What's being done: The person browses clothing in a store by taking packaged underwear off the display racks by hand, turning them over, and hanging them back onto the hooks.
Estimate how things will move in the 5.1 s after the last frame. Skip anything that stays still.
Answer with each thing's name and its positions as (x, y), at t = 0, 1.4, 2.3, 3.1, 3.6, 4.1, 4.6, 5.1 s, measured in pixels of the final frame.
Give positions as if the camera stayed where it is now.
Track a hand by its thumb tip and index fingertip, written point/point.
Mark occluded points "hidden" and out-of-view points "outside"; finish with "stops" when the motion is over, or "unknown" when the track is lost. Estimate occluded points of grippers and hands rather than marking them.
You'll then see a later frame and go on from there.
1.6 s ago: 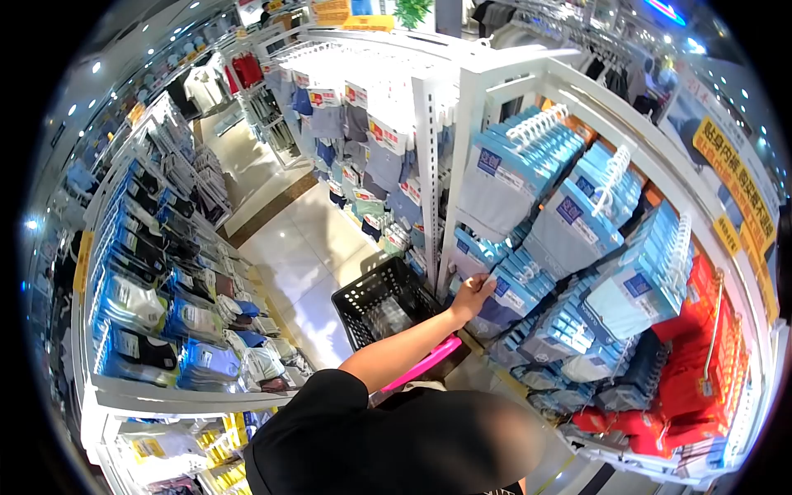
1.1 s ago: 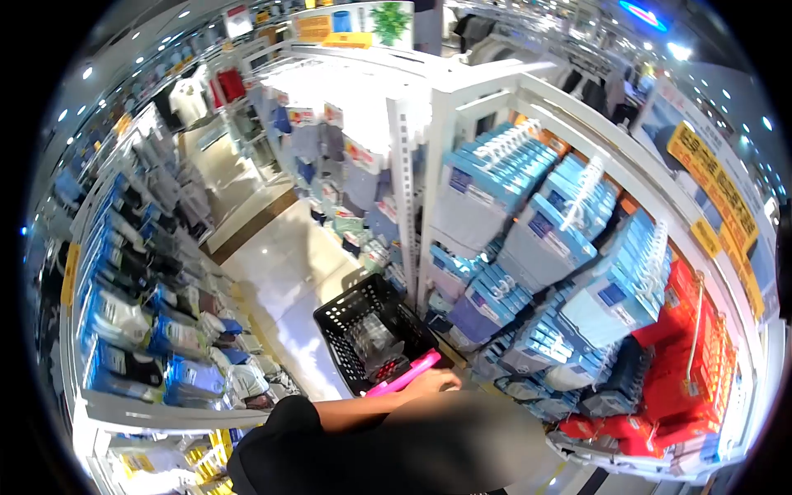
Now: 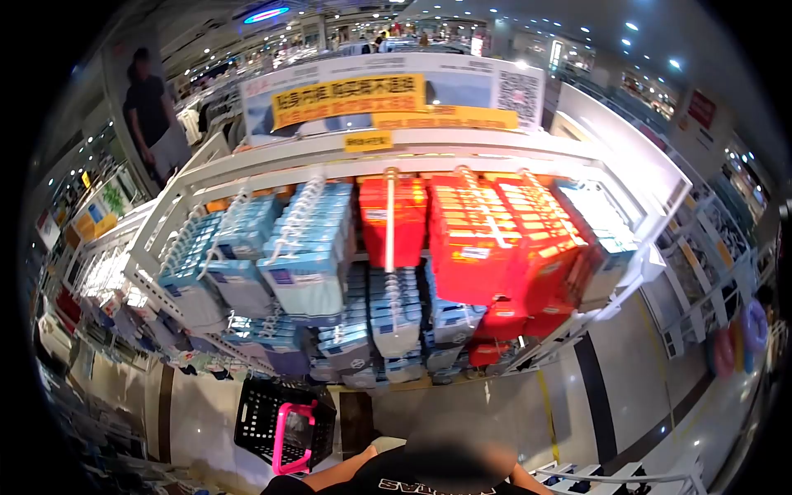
white underwear pack with blue header: (606, 269) (606, 269) (606, 269) (592, 277) (631, 286) (542, 385) (529, 402) (534, 406)
left hand: (405, 453)/(409, 448) (462, 400)/(462, 401) (532, 421)/(529, 420) (502, 417)/(499, 416) (525, 397)/(520, 395) (546, 398)/(545, 393) (529, 394)/(528, 399) (525, 400)/(523, 397)
right hand: (480, 459)/(479, 455) (533, 402)/(532, 400) (565, 375)/(562, 373) (615, 278)/(617, 260) (654, 272)/(649, 265) (553, 367)/(548, 362) (546, 425)/(534, 393) (547, 390)/(536, 394)

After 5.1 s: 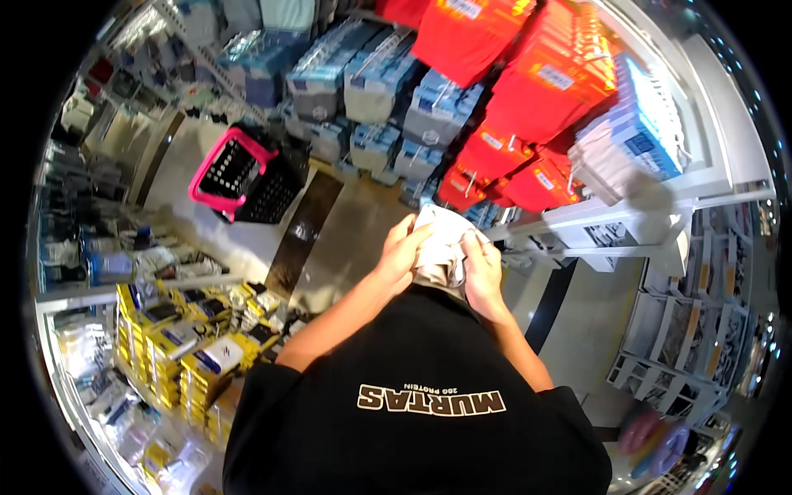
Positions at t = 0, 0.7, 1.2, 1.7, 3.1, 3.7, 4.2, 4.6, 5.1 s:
white underwear pack with blue header: (442, 244) (445, 235) (433, 233) (463, 238) (501, 224) (622, 162) stops
red underwear pack: (540, 184) (540, 184) (540, 184) (540, 184) (540, 184) (540, 184) (540, 184) (543, 188) (537, 246)
left hand: (434, 224)/(437, 220) (444, 226)/(448, 225) (435, 219)/(435, 228) (459, 269)/(450, 220) (433, 231)/(445, 229) (433, 235)/(439, 237) (417, 240)/(421, 243) (421, 241)/(424, 244) (433, 245)/(435, 243)
right hand: (468, 234)/(453, 230) (467, 242)/(459, 228) (441, 249)/(436, 234) (474, 230)/(462, 220) (556, 224)/(558, 219) (665, 152)/(680, 151) (622, 216)/(640, 219) (558, 194)/(564, 192) (560, 236)/(558, 226)

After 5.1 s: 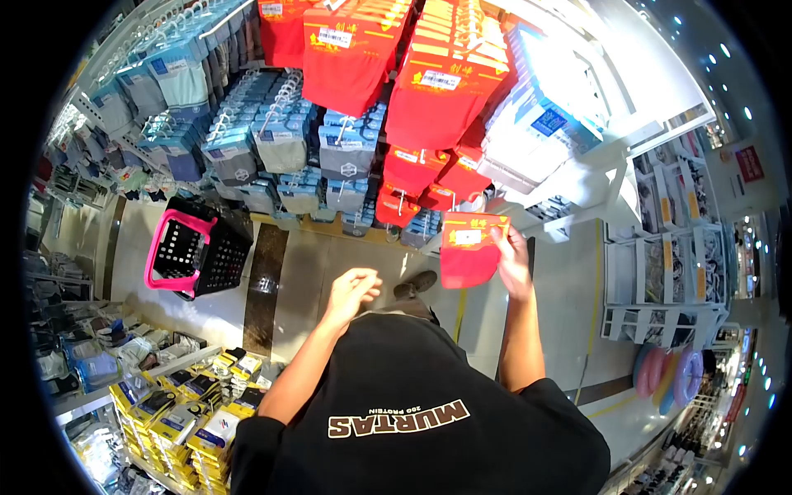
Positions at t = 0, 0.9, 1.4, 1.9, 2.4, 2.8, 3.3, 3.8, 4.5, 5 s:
red underwear pack: (471, 249) (364, 281) (378, 281) (399, 292) (487, 214) (463, 203) (466, 181) stops
red underwear pack: (412, 168) (412, 168) (412, 168) (412, 168) (412, 168) (412, 168) (412, 168) (415, 179) (403, 251) (377, 263)
left hand: (373, 276)/(375, 273) (361, 257)/(374, 268) (358, 259)/(371, 257) (388, 273)/(407, 273) (371, 281)/(374, 289) (369, 282)/(373, 290) (363, 287)/(366, 293) (358, 286)/(361, 293) (392, 267)/(387, 264) (362, 256)/(369, 255)
right hand: (494, 230)/(490, 221) (375, 299)/(374, 270) (406, 264)/(393, 268) (418, 264)/(394, 275) (503, 217)/(503, 211) (490, 190)/(493, 183) (431, 189)/(448, 178) (431, 176)/(431, 168) (421, 247)/(414, 238) (376, 299)/(374, 261)

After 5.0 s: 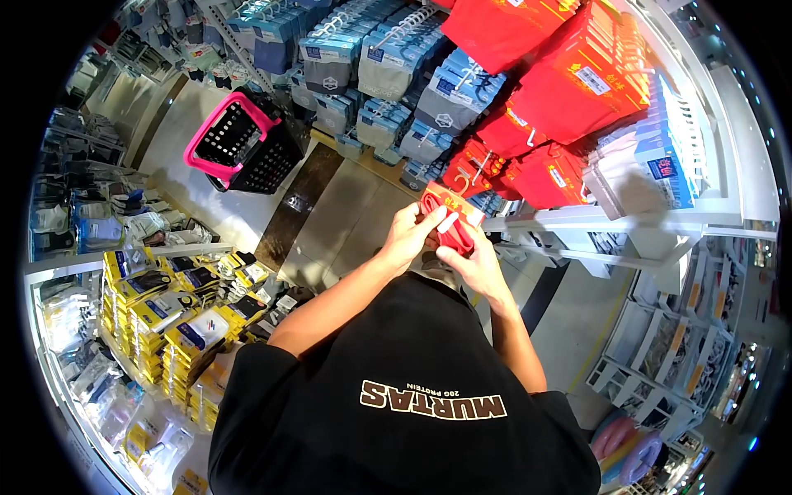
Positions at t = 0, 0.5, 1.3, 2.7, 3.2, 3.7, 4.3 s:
red underwear pack: (449, 222) (451, 228) (528, 176) (511, 142) stops
dark gray underwear pack with hexagon logo: (447, 108) (447, 108) (447, 108) (443, 147) (469, 215) (471, 205) (468, 207)
left hand: (441, 208)/(446, 210) (439, 211)/(441, 220) (423, 230)/(422, 233) (418, 124)/(417, 133) (443, 179)/(459, 185) (456, 204)/(461, 203) (445, 203)/(450, 207)
right hand: (438, 256)/(449, 218) (473, 226)/(458, 220) (536, 189)/(531, 183) (478, 236)/(480, 230) (493, 203)/(519, 176) (482, 225)/(486, 210) (493, 210)/(482, 209)

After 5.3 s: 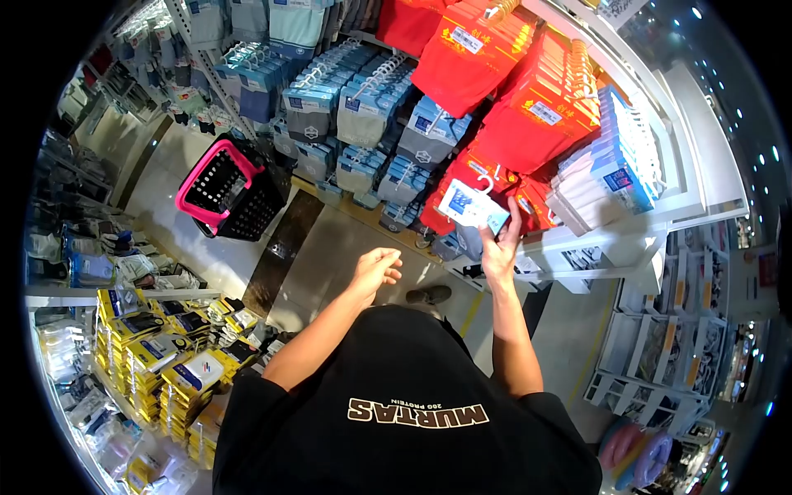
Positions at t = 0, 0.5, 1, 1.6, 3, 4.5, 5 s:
dark gray underwear pack with hexagon logo: (473, 217) (429, 154) (423, 145) stops
light gray underwear pack with blue header: (360, 123) (360, 123) (360, 123) (360, 123) (337, 129) (316, 162) (317, 169)
left hand: (396, 253)/(399, 255) (378, 263)/(383, 266) (381, 249)/(386, 261) outside (313, 204)/(314, 202) (301, 150)/(313, 159) (308, 169)/(317, 169)
right hand: (482, 223)/(508, 199) (445, 150)/(452, 139) (435, 195)/(440, 187) (421, 242)/(423, 237) (356, 119)/(375, 111) (302, 174)/(315, 154) (328, 161)/(325, 165)

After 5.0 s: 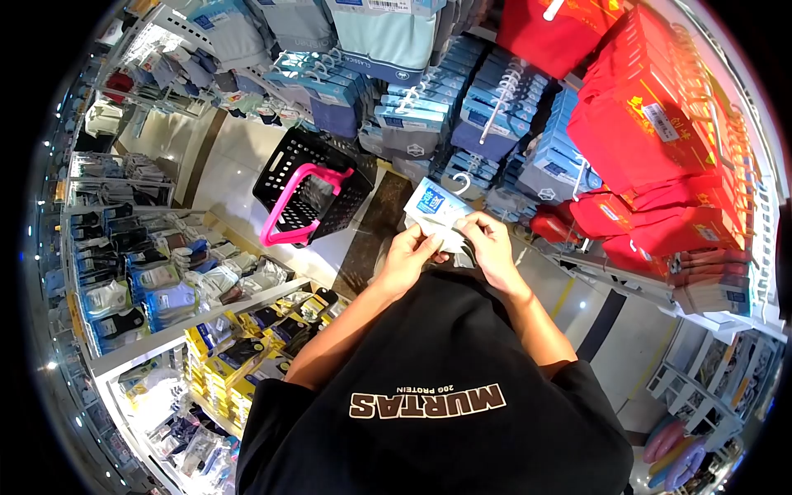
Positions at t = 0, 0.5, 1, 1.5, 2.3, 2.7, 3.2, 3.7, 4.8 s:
light gray underwear pack with blue header: (439, 218) (451, 212) (491, 144) (484, 145) stops
dark gray underwear pack with hexagon logo: (410, 136) (410, 136) (410, 136) (423, 142) (446, 224) (452, 226) (439, 209) (453, 211) (452, 208)
left hand: (436, 235)/(446, 229) (432, 224)/(441, 225) (397, 166)/(391, 156) (398, 141)/(387, 134) (423, 214)/(433, 206) (432, 221)/(438, 223) (418, 203)/(426, 202) (446, 250)/(450, 246) (433, 232)/(418, 240)
right hand: (461, 224)/(456, 227) (477, 208)/(470, 205) (506, 152)/(498, 150) (501, 175)/(507, 158) (464, 213)/(462, 192) (469, 220)/(468, 211) (432, 258)/(441, 227) (476, 219)/(468, 233) (459, 218)/(458, 215)

